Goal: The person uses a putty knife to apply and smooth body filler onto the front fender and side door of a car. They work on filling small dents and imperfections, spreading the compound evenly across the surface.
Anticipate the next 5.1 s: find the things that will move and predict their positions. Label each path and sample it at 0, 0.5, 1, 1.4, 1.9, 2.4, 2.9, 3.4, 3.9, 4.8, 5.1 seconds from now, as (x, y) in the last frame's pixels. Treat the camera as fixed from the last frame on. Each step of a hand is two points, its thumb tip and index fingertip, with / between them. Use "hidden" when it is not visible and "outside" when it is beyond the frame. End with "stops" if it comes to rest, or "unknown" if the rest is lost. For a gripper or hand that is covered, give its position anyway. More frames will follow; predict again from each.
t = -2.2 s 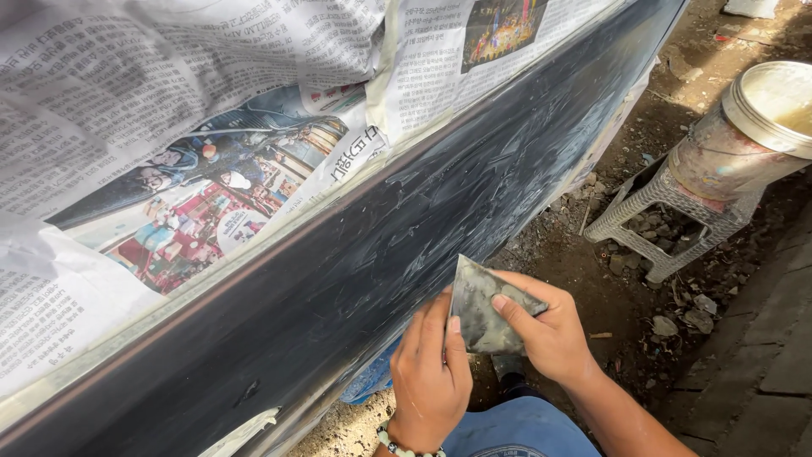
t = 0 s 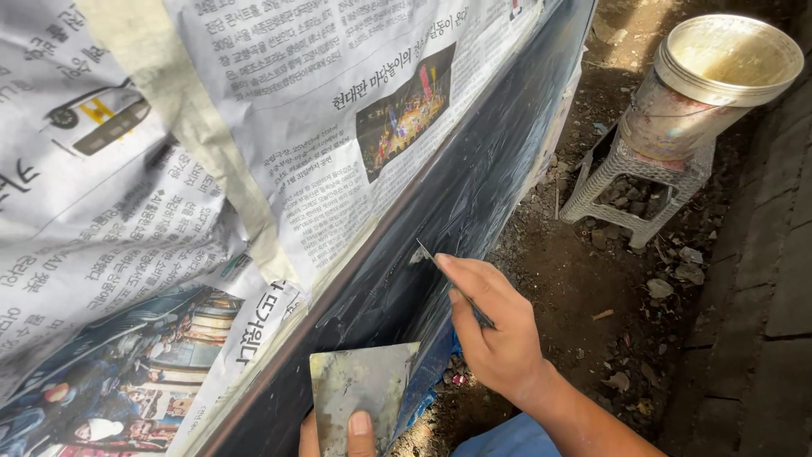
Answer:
wide metal putty blade with filler: hidden hidden hidden (395, 404) (410, 426) (407, 433) (396, 435) (392, 431) (406, 427) (390, 412) (394, 419)
metal putty spreader: (454, 282) (441, 286) (444, 320) (479, 385) (489, 411) (497, 418) (517, 428) (446, 247) (429, 283) (472, 374) (474, 372)
right hand: (456, 295)/(443, 261) (439, 306)/(428, 268) (459, 330)/(439, 303) (497, 400)/(459, 370) (506, 431)/(469, 398) (515, 439)/(479, 407) (535, 432)/(498, 402) (454, 261)/(444, 225) (430, 292)/(417, 257) (509, 400)/(466, 372) (500, 412)/(454, 380)

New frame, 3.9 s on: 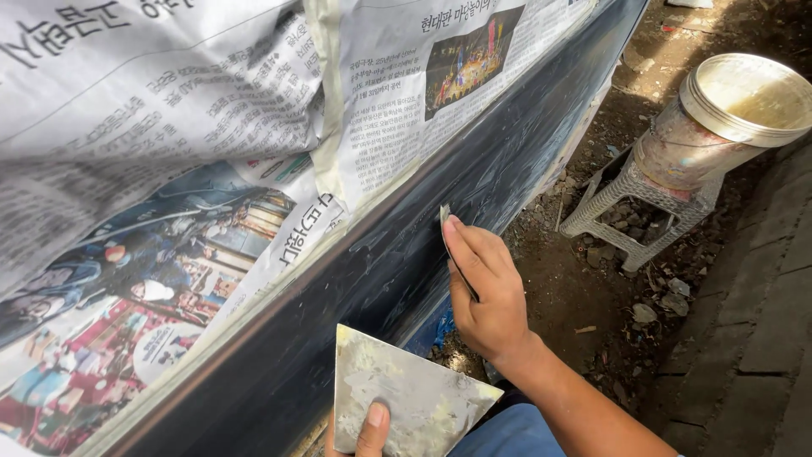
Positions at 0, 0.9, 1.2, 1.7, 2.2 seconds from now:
wide metal putty blade with filler: (403, 394) (395, 371) (398, 377) (403, 384) (379, 380)
metal putty spreader: (454, 250) (484, 335) (486, 335) (459, 353) (482, 333)
left hand: (380, 399)/(362, 369) (380, 382)/(360, 353) (387, 386)/(370, 358) (400, 395)/(386, 369) (368, 387)/(353, 363)
right hand: (453, 260)/(447, 223) (514, 364)/(480, 330) (504, 376)/(467, 339) (482, 393)/(442, 351) (496, 354)/(463, 319)

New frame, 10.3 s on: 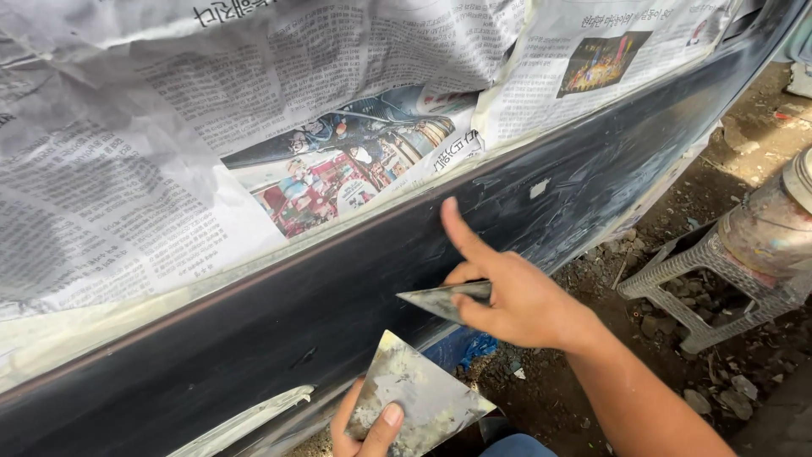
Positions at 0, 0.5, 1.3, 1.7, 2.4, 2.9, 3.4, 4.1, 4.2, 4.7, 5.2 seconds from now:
wide metal putty blade with filler: (411, 396) (402, 387) (408, 370) (403, 365) (409, 360) (385, 332) (385, 340) (388, 343) (387, 343) (390, 334) (392, 339)
metal putty spreader: (450, 301) (436, 306) (486, 321) (494, 217) (490, 195) (489, 197) (472, 194) (472, 206) (479, 209) (460, 288) (443, 295)
left hand: (392, 401)/(379, 375) (378, 396)/(362, 369) (377, 367)/(366, 338) (371, 366)/(368, 333) (383, 365)/(375, 332) (359, 332)/(353, 303) (358, 343)/(350, 312) (358, 344)/(355, 313) (358, 343)/(354, 312) (378, 343)/(366, 321) (382, 352)/(365, 328)
right hand: (459, 304)/(450, 194) (451, 310)/(436, 200) (504, 310)/(474, 291) (514, 252)/(481, 216) (483, 247)/(443, 204) (483, 253)/(442, 211) (472, 245)/(432, 207) (474, 259)/(435, 221) (487, 256)/(449, 223) (491, 321)/(457, 283) (477, 328)/(437, 286)

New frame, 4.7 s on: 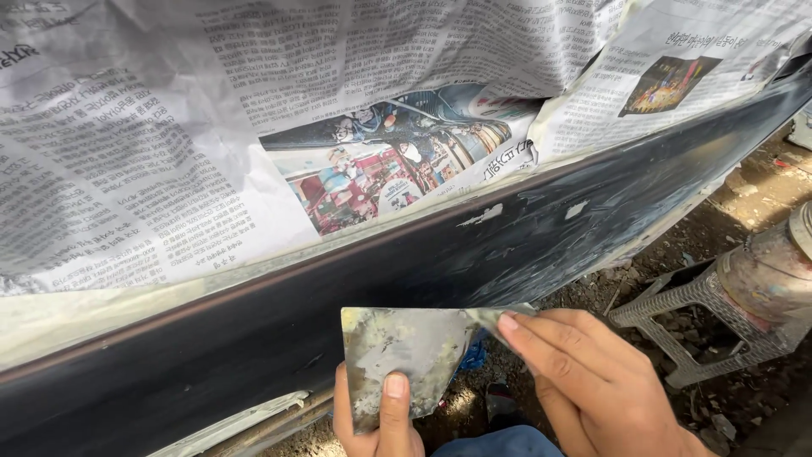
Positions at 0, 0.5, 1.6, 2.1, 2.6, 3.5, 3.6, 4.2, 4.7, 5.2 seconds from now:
wide metal putty blade with filler: (402, 361) (405, 367) (377, 368) (364, 368) (353, 349) (355, 338) (356, 338) (357, 343) (353, 333) (353, 333)
metal putty spreader: (504, 324) (481, 329) (513, 220) (521, 226) (510, 247) (511, 242) (506, 248) (514, 233) (508, 249) (535, 220)
left hand: (391, 371)/(375, 344) (395, 381)/(374, 351) (365, 380)/(339, 361) (359, 379)/(327, 357) (341, 358)/(320, 333) (343, 346)/(326, 318) (342, 346)/(327, 317) (343, 350)/(326, 322) (337, 341)/(324, 312) (338, 341)/(320, 312)
right hand: (533, 363)/(505, 320) (513, 368)/(479, 320) (515, 268)/(475, 225) (504, 293)/(462, 239) (504, 307)/(466, 261) (503, 301)/(463, 255) (506, 304)/(464, 259) (501, 293)/(463, 245) (505, 298)/(467, 258) (516, 267)/(485, 227)

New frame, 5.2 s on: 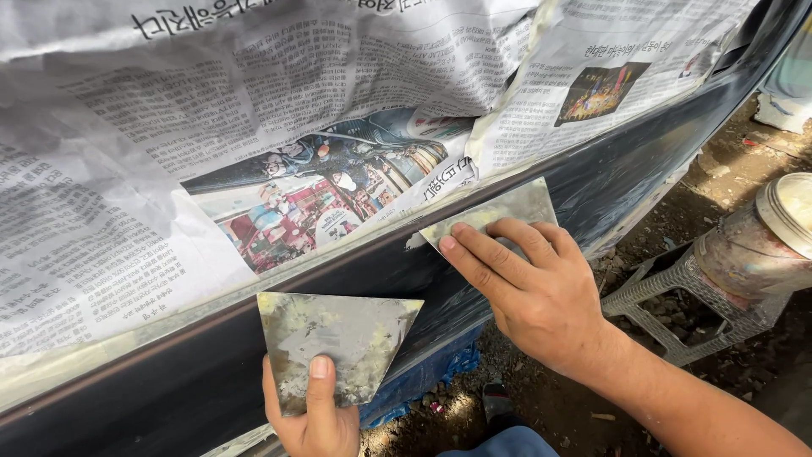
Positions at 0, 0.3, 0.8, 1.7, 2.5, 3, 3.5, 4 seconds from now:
wide metal putty blade with filler: (334, 348) (329, 356) (326, 348) (353, 381) (339, 401) (297, 440) (344, 405) (459, 342)
metal putty spreader: (497, 226) (492, 227) (494, 260) (500, 209) (461, 391) (421, 394) (463, 399) (566, 383)
left hand: (318, 357)/(301, 328) (315, 362)/(292, 333) (310, 360)/(290, 322) (329, 388)/(319, 347) (307, 423)/(293, 379) outside/(252, 418) (316, 419)/(310, 382) (441, 332)/(430, 309)
right hand: (484, 273)/(447, 237) (488, 283)/(443, 246) (496, 308)/(460, 275) (494, 245)/(459, 211) (463, 403)/(427, 378) (428, 399)/(399, 375) (464, 413)/(439, 378) (569, 391)/(549, 354)

